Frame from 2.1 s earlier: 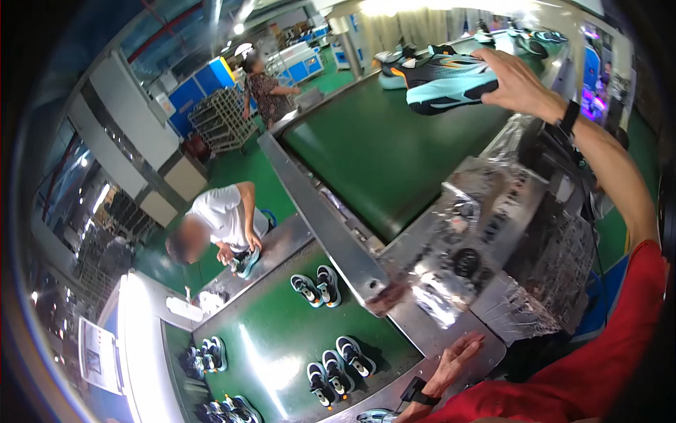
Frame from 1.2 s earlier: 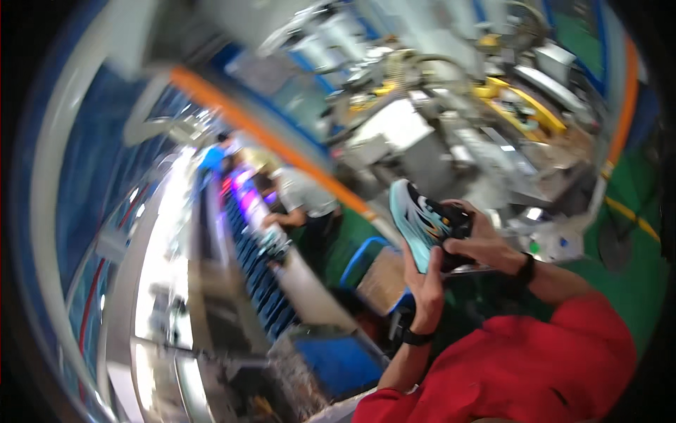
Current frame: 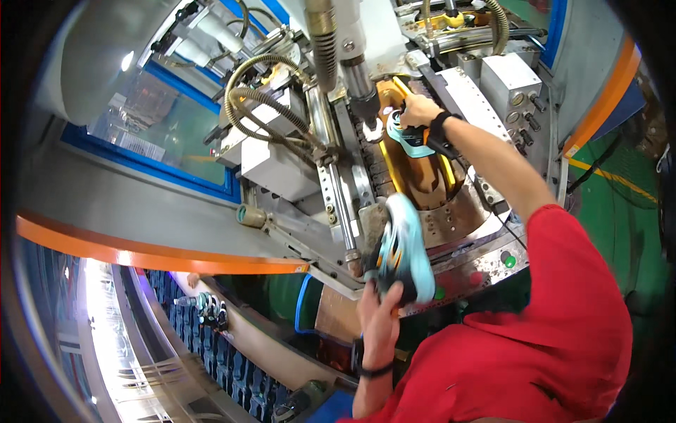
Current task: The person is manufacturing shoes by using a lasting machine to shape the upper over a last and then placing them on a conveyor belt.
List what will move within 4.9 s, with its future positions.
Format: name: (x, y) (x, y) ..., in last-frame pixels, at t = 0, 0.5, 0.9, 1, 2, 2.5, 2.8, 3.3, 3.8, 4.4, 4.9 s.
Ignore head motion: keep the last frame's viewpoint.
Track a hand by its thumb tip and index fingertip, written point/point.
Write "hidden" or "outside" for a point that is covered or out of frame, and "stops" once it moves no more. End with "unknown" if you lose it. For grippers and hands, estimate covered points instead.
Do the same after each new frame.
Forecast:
black and aqua sneaker: (410, 131) (398, 146) (398, 146) (398, 146) hidden hidden hidden hidden hidden hidden hidden
black and aqua sneaker: (399, 252) (374, 384) (407, 397) (417, 410) outside outside hidden hidden hidden hidden hidden
black and aqua sneaker: hidden hidden hidden hidden outside hidden hidden outside (516, 195) (514, 103) (398, 122)
black and aqua sneaker: hidden hidden hidden hidden hidden hidden hidden hidden (451, 134) (415, 142) (357, 345)
left hand: (399, 283)/(385, 266) (385, 400)/(378, 395) (419, 404)/(412, 400) (426, 413)/(421, 410) outside outside outside outside/(349, 405) (448, 194)/(425, 186) (415, 144)/(410, 147) (364, 372)/(352, 364)
right hand: (405, 125)/(411, 114) (399, 221)/(389, 209) (415, 277)/(409, 278) (411, 277)/(406, 276) outside unknown

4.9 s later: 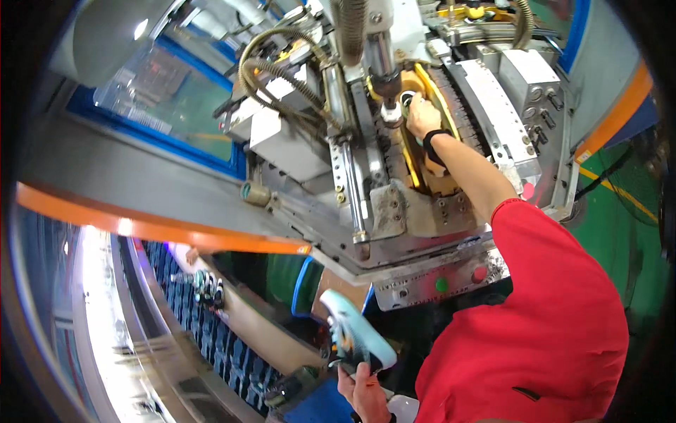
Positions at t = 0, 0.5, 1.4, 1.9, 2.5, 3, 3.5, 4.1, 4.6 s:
black and aqua sneaker: (412, 110) (421, 135) hidden hidden hidden hidden hidden hidden hidden
black and aqua sneaker: (357, 333) (384, 385) outside outside hidden hidden hidden hidden hidden
black and aqua sneaker: hidden hidden hidden outside hidden outside (492, 214) (542, 120) (414, 119)
black and aqua sneaker: hidden hidden hidden hidden hidden hidden (495, 130) (409, 123) (371, 293)
left hand: (362, 362)/(349, 353) (398, 388)/(395, 381) outside outside outside outside (461, 227)/(437, 206) (410, 131)/(401, 131) (371, 330)/(354, 310)
right hand: (413, 112)/(420, 97) (414, 273)/(412, 272) outside outside unknown

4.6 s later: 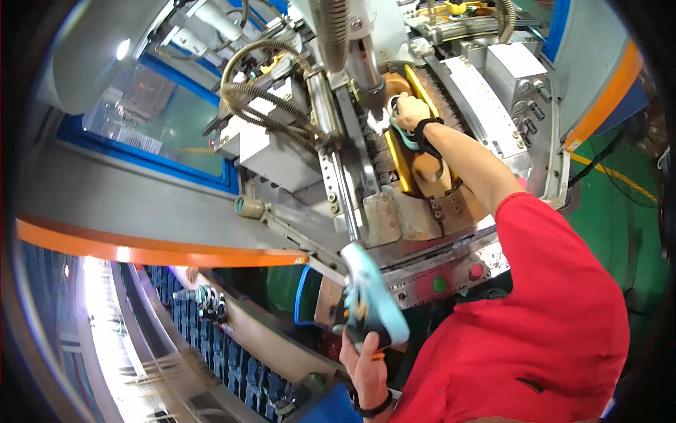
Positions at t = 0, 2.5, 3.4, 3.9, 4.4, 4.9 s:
black and aqua sneaker: (370, 299) outside outside outside stops
black and aqua sneaker: hidden hidden hidden hidden outside (496, 224)
left hand: (373, 334)/(355, 315) outside outside outside outside (454, 235)/(434, 215)

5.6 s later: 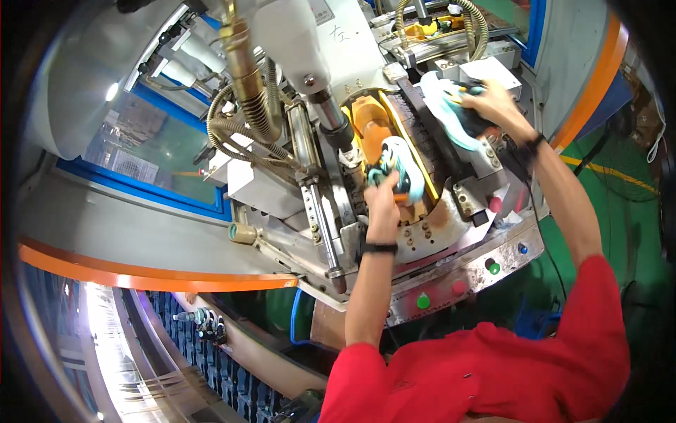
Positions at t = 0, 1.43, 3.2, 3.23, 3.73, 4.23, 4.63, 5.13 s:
black and aqua sneaker: (461, 111) (396, 171) hidden hidden hidden hidden hidden hidden
black and aqua sneaker: (397, 169) (370, 384) outside outside outside stops
black and aqua sneaker: hidden hidden outside outside outside hidden outside (471, 228)
left hand: (395, 174)/(390, 170) (370, 398)/(370, 392) outside outside outside outside outside (466, 263)/(435, 230)
right hand: (465, 104)/(473, 94) (374, 190)/(377, 171) outside outside outside unknown

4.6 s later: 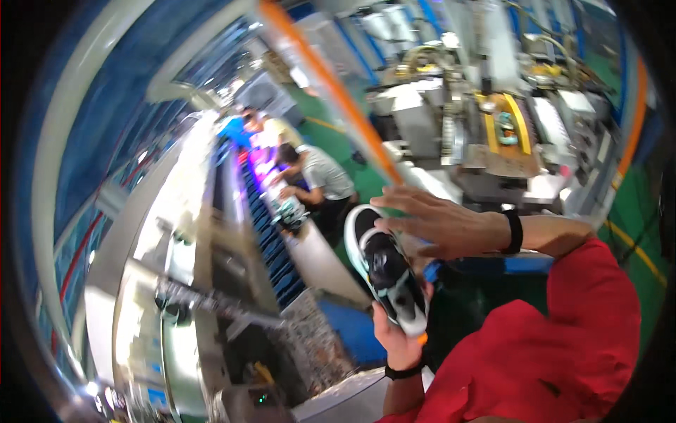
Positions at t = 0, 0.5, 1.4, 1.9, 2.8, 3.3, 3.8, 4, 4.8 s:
black and aqua sneaker: (507, 129) (507, 129) (500, 144) (434, 264) outside outside outside outside hidden
black and aqua sneaker: (387, 270) (544, 152) (516, 119) (497, 119) hidden hidden hidden hidden hidden
black and aqua sneaker: hidden hidden hidden hidden hidden hidden hidden (173, 401) (428, 215)
left hand: (373, 303)/(388, 272) (539, 155)/(525, 146) (493, 159)/(492, 158) (442, 289)/(436, 287) outside outside outside outside (425, 239)/(416, 224)
right hand: (414, 257)/(379, 222) (554, 156)/(554, 145) (515, 110)/(521, 108) (493, 132)/(491, 120) (314, 238)/(302, 237) unknown

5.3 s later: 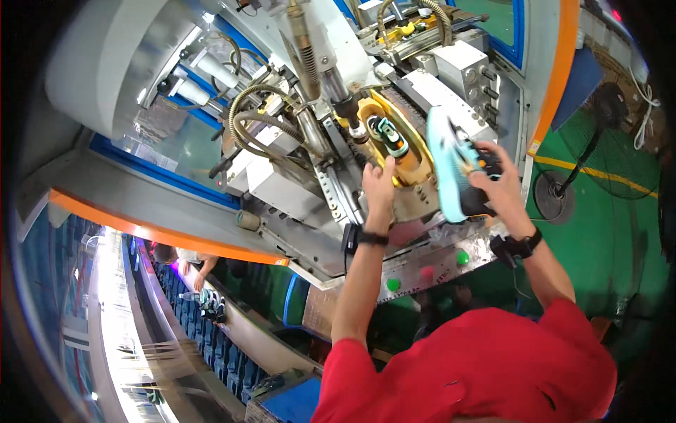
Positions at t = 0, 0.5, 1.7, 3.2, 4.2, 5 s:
black and aqua sneaker: (389, 135) (364, 148) (362, 404) outside hidden hidden
black and aqua sneaker: (463, 166) (454, 101) (373, 154) hidden hidden hidden
black and aqua sneaker: hidden hidden hidden outside (283, 370) (495, 143)
left hand: (389, 165)/(373, 164) (380, 149)/(376, 150) (378, 404)/(377, 399) outside (288, 384)/(282, 362) (382, 145)/(363, 147)
right hand: (470, 180)/(475, 151) (466, 103)/(473, 88) (385, 272)/(383, 270) unknown

